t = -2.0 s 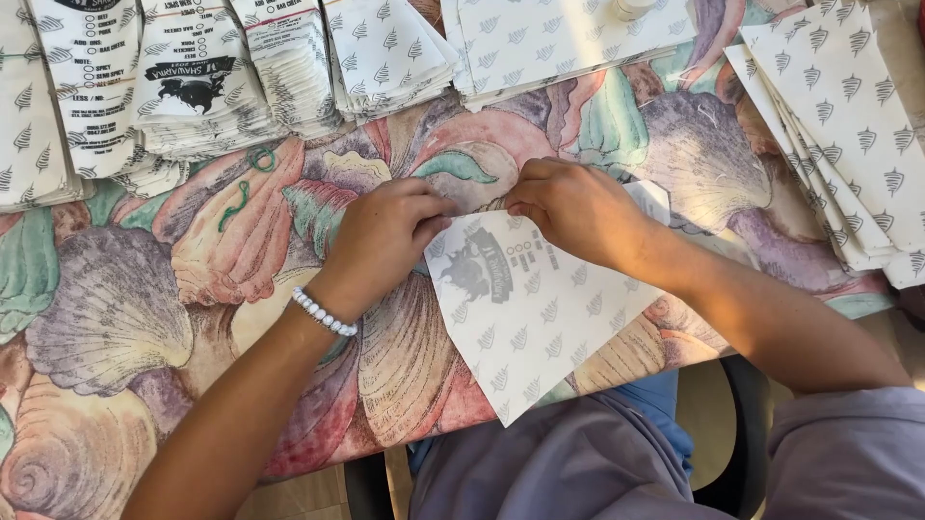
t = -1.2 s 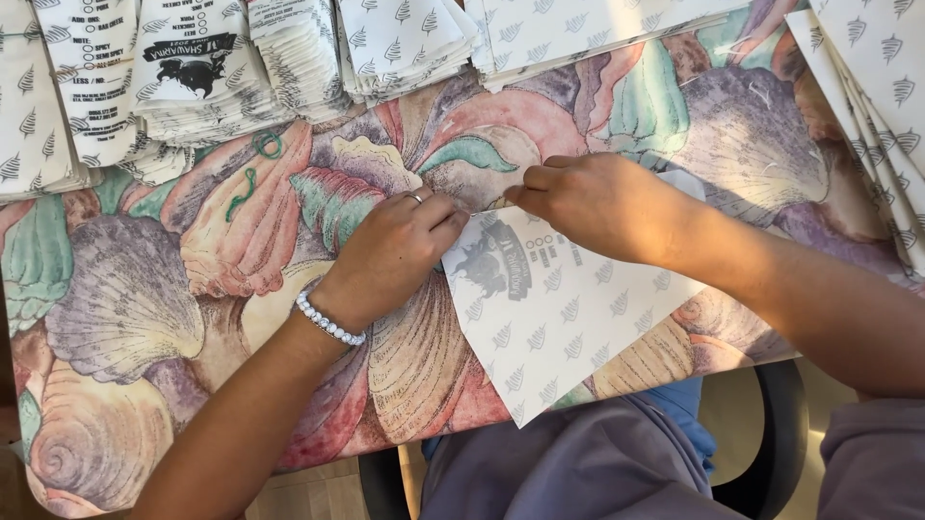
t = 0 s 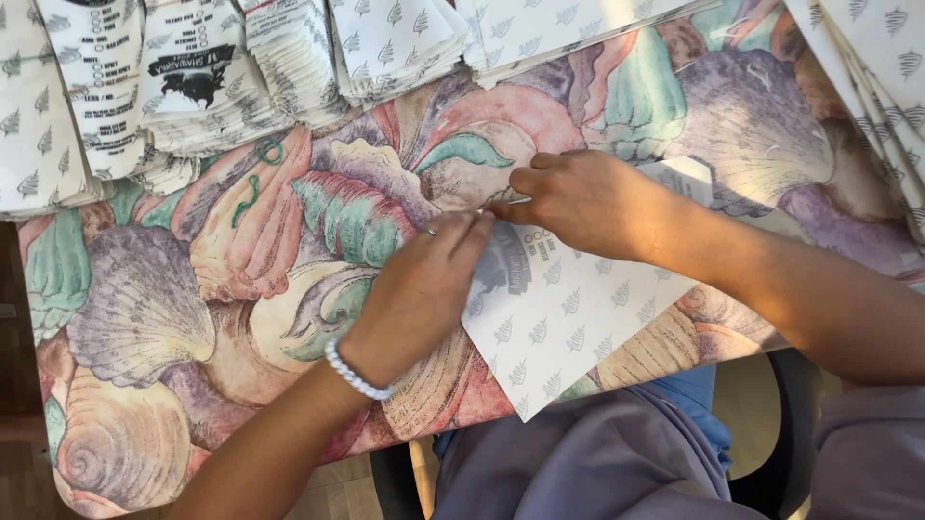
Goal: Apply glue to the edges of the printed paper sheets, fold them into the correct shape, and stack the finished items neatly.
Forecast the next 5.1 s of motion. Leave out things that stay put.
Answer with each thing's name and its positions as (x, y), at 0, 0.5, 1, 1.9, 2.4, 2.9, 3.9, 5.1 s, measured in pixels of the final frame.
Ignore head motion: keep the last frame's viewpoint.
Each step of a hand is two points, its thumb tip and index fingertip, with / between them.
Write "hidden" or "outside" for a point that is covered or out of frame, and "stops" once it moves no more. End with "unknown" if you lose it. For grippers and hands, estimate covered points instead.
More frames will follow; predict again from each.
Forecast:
printed white paper wrapper sheet: (564, 282) (572, 284) (571, 280) (574, 275) (573, 277) (571, 277) (553, 270) (544, 289)
left hand: (464, 247)/(491, 233) (485, 262)/(495, 213) (477, 252)/(492, 208) (479, 251)/(507, 200) (488, 250)/(527, 197) (499, 255)/(521, 203) (498, 240)/(496, 204) (482, 239)/(484, 203)
right hand: (548, 205)/(504, 209) (652, 176)/(576, 187) (660, 187)/(609, 179) (683, 183)/(580, 187) (663, 190)/(588, 185) (671, 192)/(688, 202) (597, 207)/(591, 194) (516, 227)/(512, 223)

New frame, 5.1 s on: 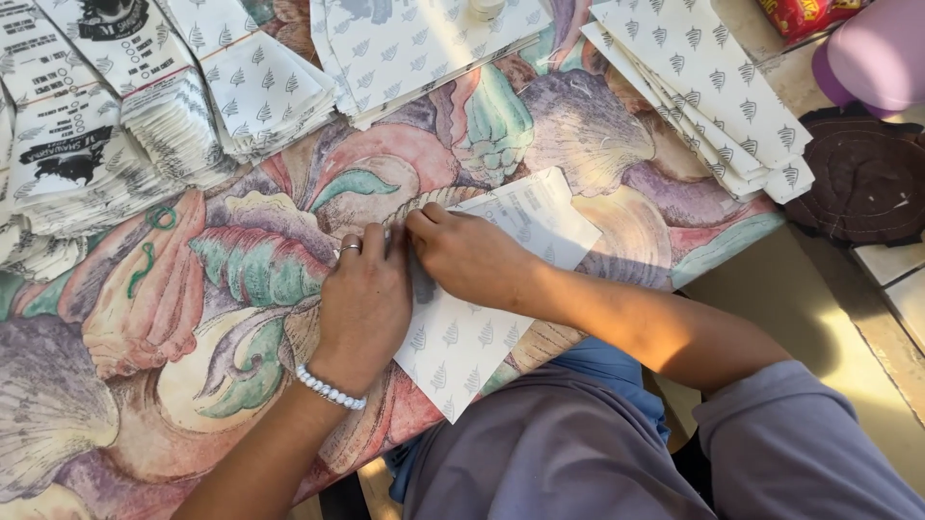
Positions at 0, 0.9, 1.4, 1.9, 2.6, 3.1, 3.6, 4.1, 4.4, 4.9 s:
printed white paper wrapper sheet: (465, 296) (462, 280) (480, 276) (497, 106) (542, 190) (512, 229) (487, 237) (524, 213) (547, 216) (527, 221)
left hand: (397, 261)/(394, 229) (362, 278)/(376, 254) (488, 233)/(471, 194) (447, 123)/(433, 120) (217, 203)/(330, 150) (394, 232)/(396, 220) (377, 227)/(383, 217) (406, 258)/(418, 246) (428, 299)/(440, 288) (428, 299)/(434, 294)
right hand: (428, 246)/(426, 243) (490, 230)/(485, 229) (532, 210)/(512, 194) (568, 167)/(619, 45) (579, 150)/(491, 38) (485, 197)/(438, 178) (442, 199)/(419, 160) (459, 333)/(460, 289) (470, 333)/(468, 290) (475, 284)/(474, 283)

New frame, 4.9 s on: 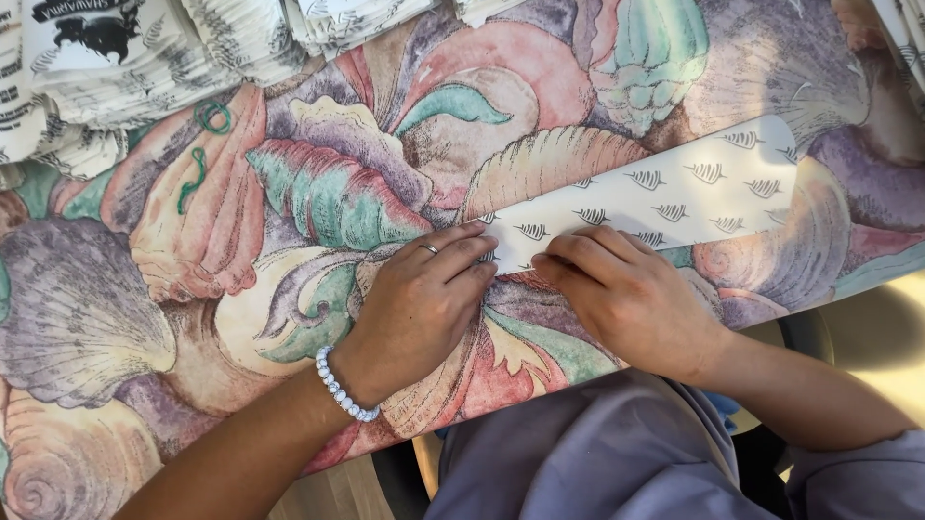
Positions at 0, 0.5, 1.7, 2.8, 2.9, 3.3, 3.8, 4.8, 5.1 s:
printed white paper wrapper sheet: (636, 202) (628, 207) (621, 202) (612, 203) (612, 197) (600, 202) (605, 198) (587, 197) (582, 202)
left hand: (488, 277)/(495, 269) (484, 280)/(489, 275) (472, 277)/(476, 273) (451, 292)/(500, 261) (455, 289)/(525, 251) (450, 287)/(518, 261) (443, 286)/(507, 249) (452, 280)/(528, 253) (472, 283)/(516, 266)
right hand: (551, 272)/(547, 266) (587, 265)/(578, 260) (692, 236)/(675, 238) (626, 259)/(594, 249) (620, 258)/(587, 252) (617, 248)/(575, 250) (556, 251)/(521, 207) (618, 252)/(609, 238) (684, 241)/(665, 238)

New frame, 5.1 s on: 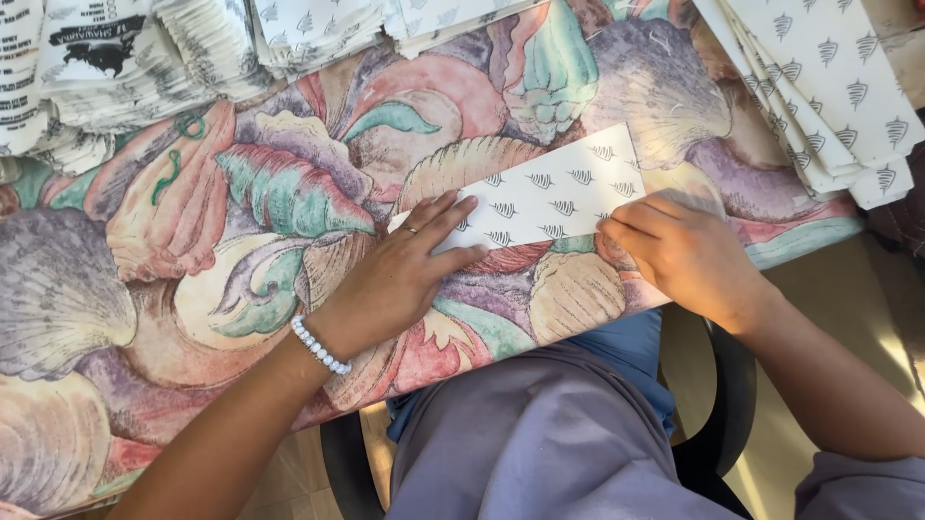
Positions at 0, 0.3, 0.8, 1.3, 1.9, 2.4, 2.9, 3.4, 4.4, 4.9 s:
printed white paper wrapper sheet: (535, 198) (538, 200) (531, 196) (545, 198) (538, 188) (528, 194) (541, 201) (542, 192) (540, 224) (470, 286)
left hand: (440, 270)/(479, 253) (442, 267)/(482, 256) (442, 260)/(484, 217) (440, 262)/(498, 235) (437, 255)/(507, 238) (434, 254)/(471, 212) (423, 247)/(445, 209) (439, 245)/(448, 201) (473, 213)/(470, 194) (410, 269)/(382, 282)
right hand: (626, 233)/(610, 231) (644, 240)/(629, 230) (572, 230)/(550, 166) (608, 154)/(620, 158) (627, 231)/(616, 220) (533, 229)/(507, 172) (629, 168)/(624, 128) (476, 227)/(471, 193) (514, 180)/(509, 176) unknown

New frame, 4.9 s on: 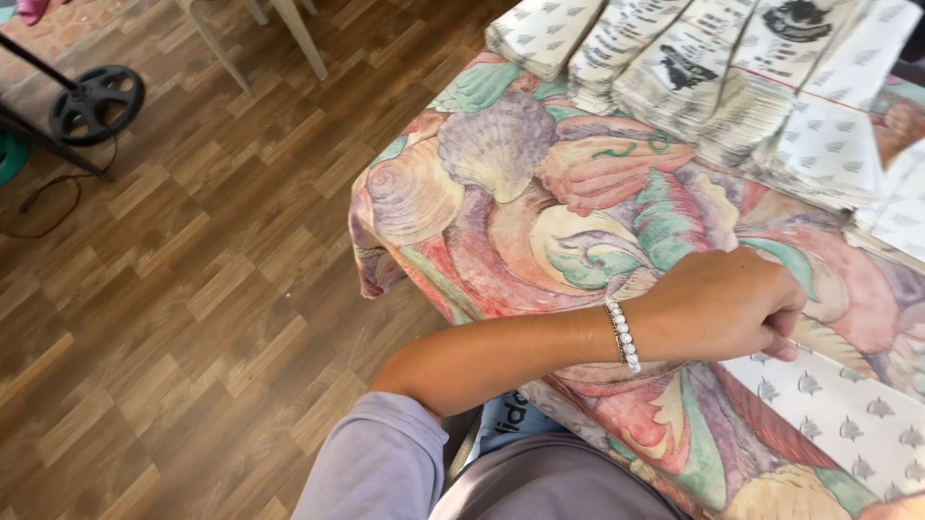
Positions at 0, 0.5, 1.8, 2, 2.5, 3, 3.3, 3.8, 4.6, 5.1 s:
printed white paper wrapper sheet: (838, 416) (873, 484) outside outside outside outside hidden hidden hidden hidden
left hand: (786, 354)/(762, 340) (840, 350)/(814, 322) outside outside outside outside outside outside outside outside

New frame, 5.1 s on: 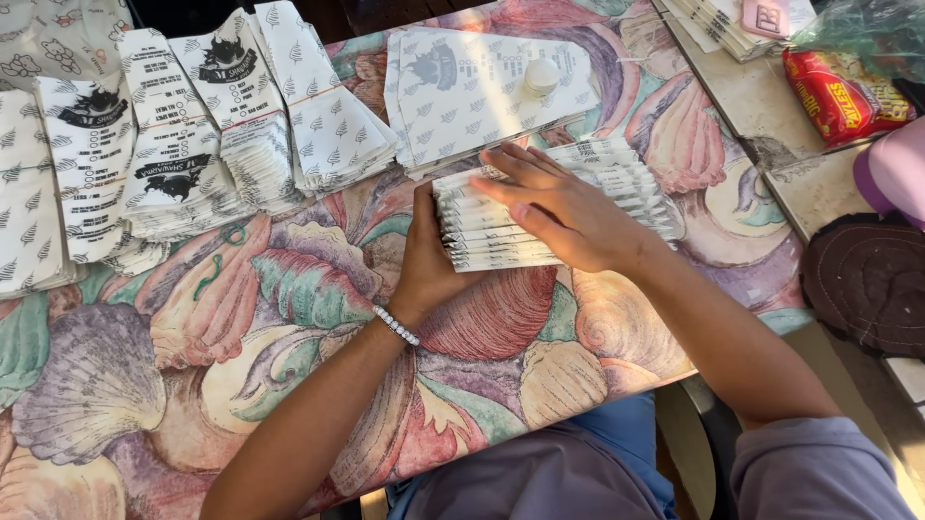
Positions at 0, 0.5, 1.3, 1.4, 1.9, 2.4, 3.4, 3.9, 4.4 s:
stack of folded leaf-print paper wrappers: (552, 209) (548, 214) (554, 226) (553, 224) (546, 226) (563, 228) (550, 277) (551, 272) (544, 274)
left hand: (502, 260)/(455, 185) (505, 245)/(465, 190) (510, 240)/(496, 234) (501, 240)/(491, 230) (564, 261)/(509, 170) (526, 241)/(509, 222) (529, 237)/(497, 247) (518, 343)/(508, 227) (486, 323)/(482, 236)
right hand: (512, 201)/(475, 171) (571, 249)/(528, 174) (570, 225)/(534, 199) (567, 222)/(531, 197) (560, 234)/(540, 203) (578, 231)/(569, 189) (602, 231)/(600, 232) (583, 236)/(570, 227) (588, 302)/(573, 218)

